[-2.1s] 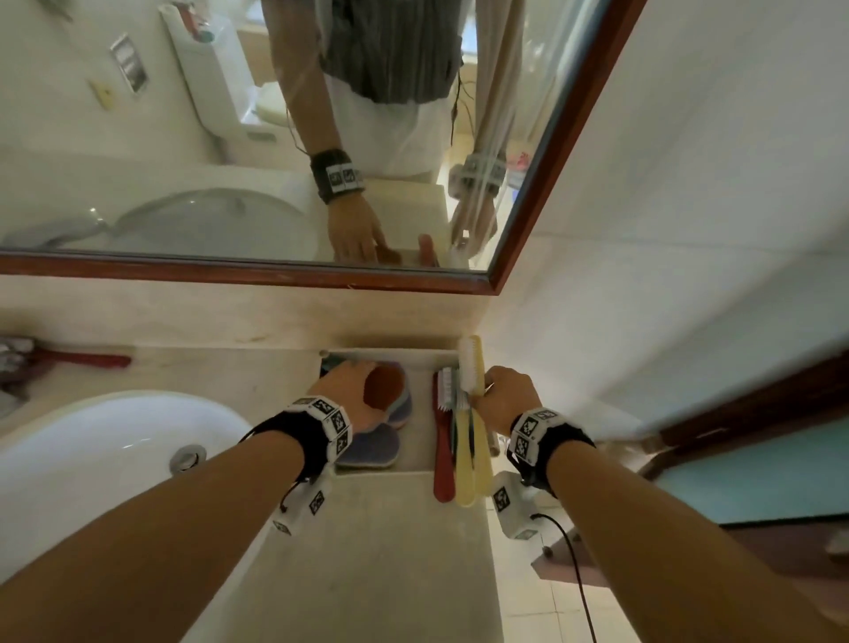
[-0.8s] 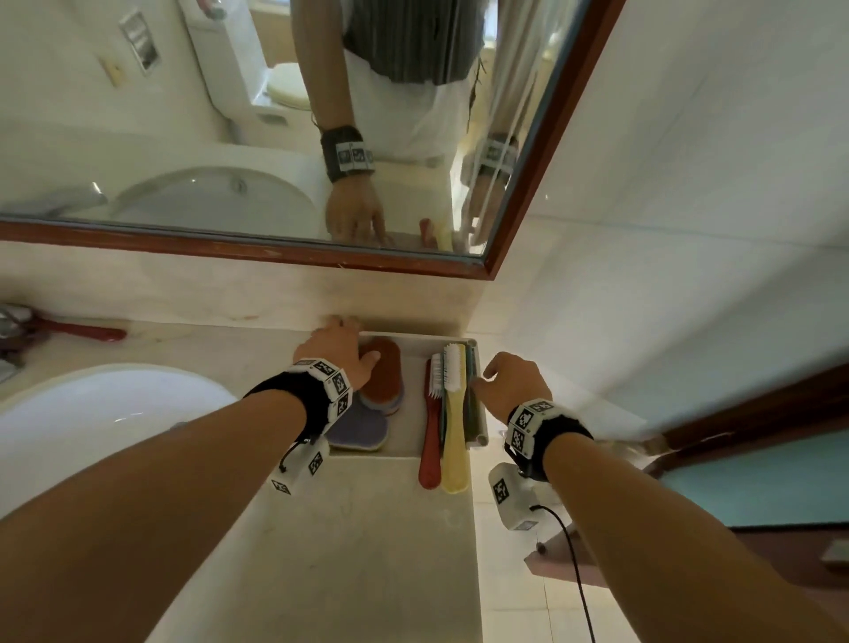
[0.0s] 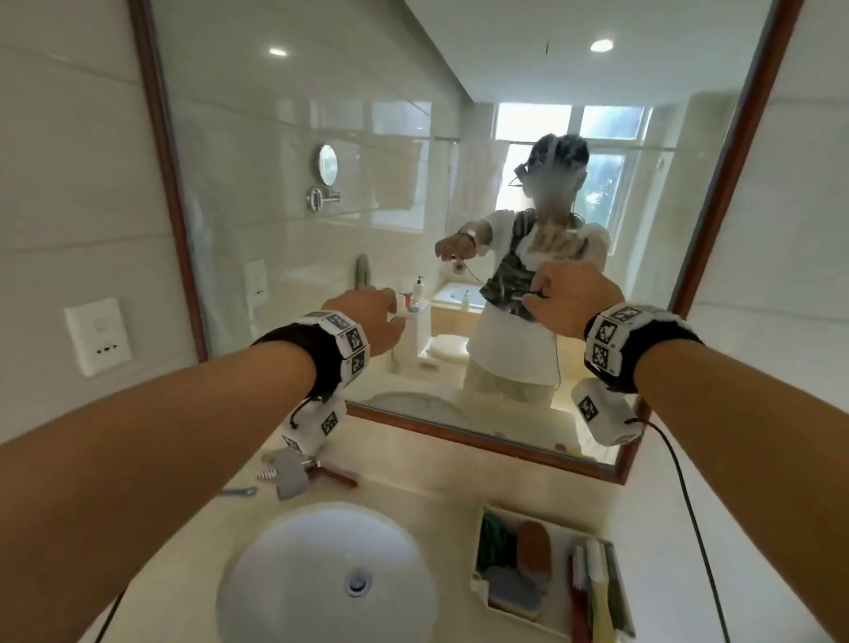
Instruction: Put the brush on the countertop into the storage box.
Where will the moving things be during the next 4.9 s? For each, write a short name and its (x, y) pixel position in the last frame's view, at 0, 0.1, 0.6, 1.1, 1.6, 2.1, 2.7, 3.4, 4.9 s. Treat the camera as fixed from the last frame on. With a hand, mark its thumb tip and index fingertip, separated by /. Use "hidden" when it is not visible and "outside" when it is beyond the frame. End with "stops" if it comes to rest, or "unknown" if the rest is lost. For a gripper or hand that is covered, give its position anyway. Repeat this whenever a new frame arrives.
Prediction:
long red brush: (332, 475) (332, 475) (332, 475) (332, 475) (332, 475) (315, 469) (313, 478) (305, 410) (594, 368)
small pink brush: (269, 475) (269, 475) (269, 475) (269, 475) (269, 475) (269, 475) (258, 473) (224, 383) (481, 400)
left hand: (403, 316)/(394, 306) (355, 303)/(348, 294) (134, 315)/(127, 308) (86, 334)/(80, 327) (230, 391)/(234, 386) (260, 465)/(270, 461) (251, 465)/(256, 462) (226, 388)/(220, 386) (502, 383)/(496, 377)
right hand: (527, 297)/(536, 296) (489, 289)/(497, 287) (252, 296)/(262, 290) (149, 328)/(156, 322) (293, 390)/(290, 390) (322, 465)/(322, 461) (323, 475)/(323, 475) (319, 415)/(321, 412) (615, 419)/(618, 415)

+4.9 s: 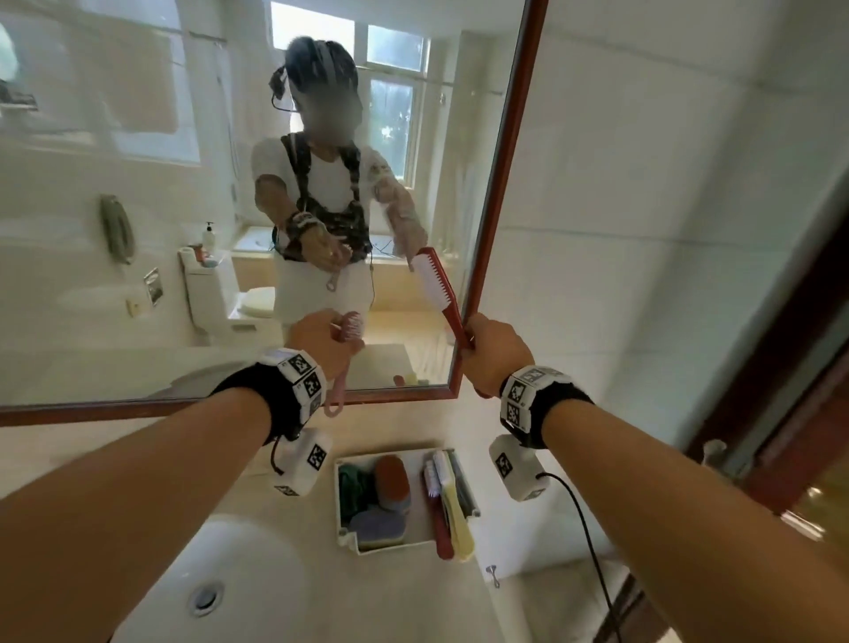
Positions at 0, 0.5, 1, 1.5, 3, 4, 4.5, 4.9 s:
long red brush: (448, 305) (479, 423) (465, 487) (464, 505) (469, 500) stops
small pink brush: (344, 361) (403, 436) (422, 495) (431, 496) (420, 507) stops
left hand: (359, 337)/(352, 331) (420, 416)/(411, 415) (427, 470)/(417, 468) (430, 482)/(430, 489) (361, 322)/(358, 309) outside outside outside
right hand: (468, 348)/(469, 343) (484, 433)/(486, 432) (471, 491)/(471, 497) (465, 493)/(475, 507) (428, 295)/(430, 293) outside outside outside

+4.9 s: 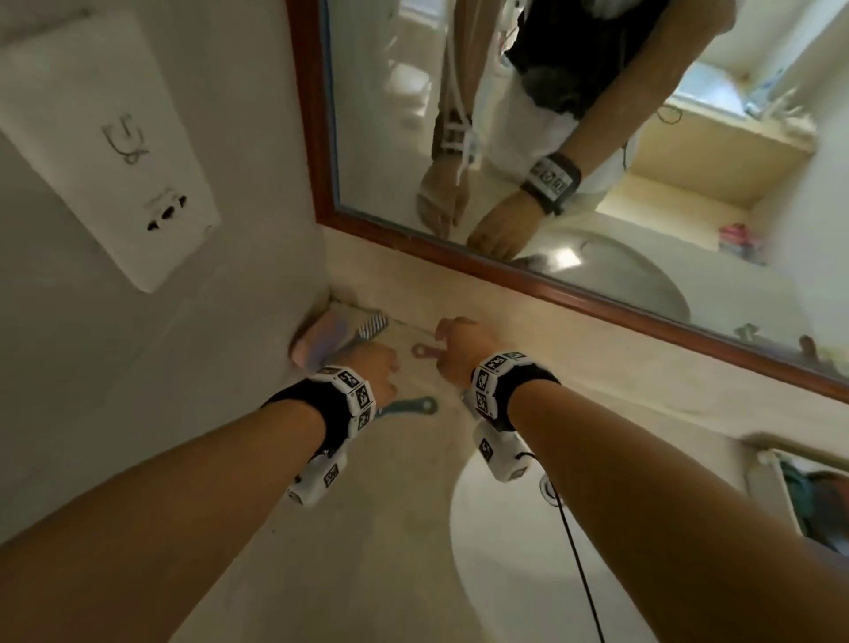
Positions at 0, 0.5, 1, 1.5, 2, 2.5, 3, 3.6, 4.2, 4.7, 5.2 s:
small pink brush: (430, 351) (459, 362) (466, 369) (451, 323) (804, 225) hidden outside outside outside outside outside
small blue brush: (405, 406) (395, 409) (381, 397) (394, 326) (713, 288) hidden outside outside outside outside outside
left hand: (394, 383)/(393, 366) (365, 410)/(370, 401) (363, 417)/(359, 400) (406, 325)/(390, 319) (663, 243)/(645, 205) outside outside outside outside outside outside
right hand: (439, 357)/(438, 337) (424, 385)/(415, 354) (420, 380)/(414, 367) (466, 316)/(472, 303) outside unknown

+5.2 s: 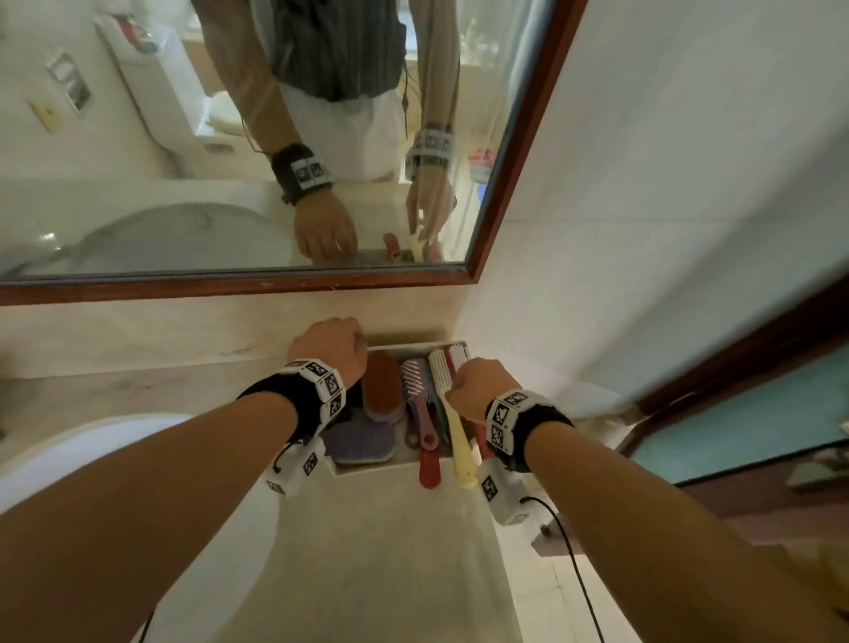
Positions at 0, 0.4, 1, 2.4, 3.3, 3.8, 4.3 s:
left hand: (362, 337)/(358, 336) (328, 254)/(317, 247) outside outside outside outside outside
right hand: (452, 390)/(458, 389) (465, 255)/(470, 255) outside outside outside outside outside

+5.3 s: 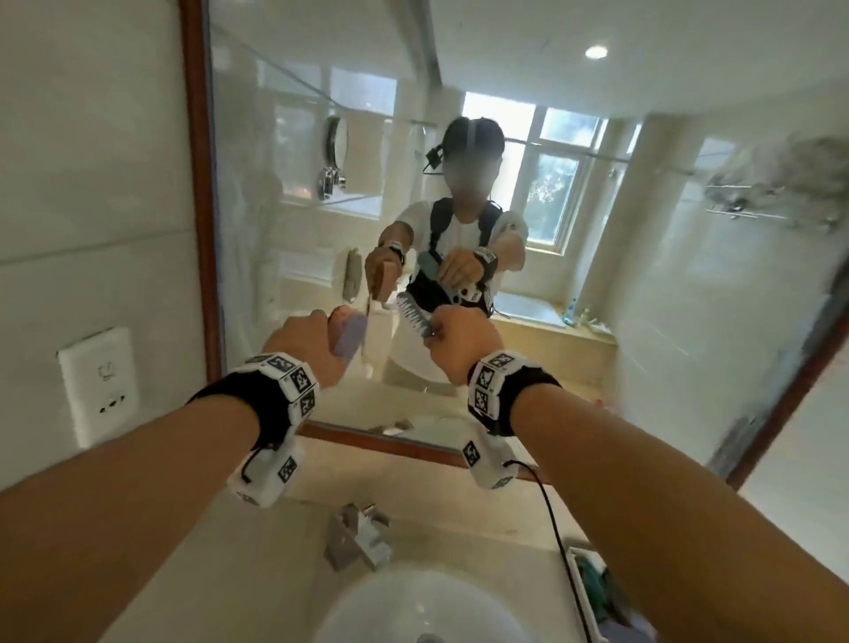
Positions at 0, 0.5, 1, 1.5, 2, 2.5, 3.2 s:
small blue brush: (422, 322) (657, 271) outside (799, 481) (731, 557) (722, 598) (718, 600)
orange scrub brush with purple bristles: (346, 333) (551, 272) (769, 400) (710, 497) (658, 616) (648, 639) (643, 639)
left hand: (369, 332)/(328, 342) (544, 290)/(529, 288) (747, 404)/(759, 397) (707, 508)/(703, 492) (660, 612)/(653, 590) (644, 621)/(648, 617) (634, 612)/(629, 610)
right hand: (432, 335)/(432, 337) (652, 288)/(645, 288) outside (777, 485)/(775, 487) (726, 570)/(729, 574) (727, 607)/(723, 609) (723, 606)/(718, 609)

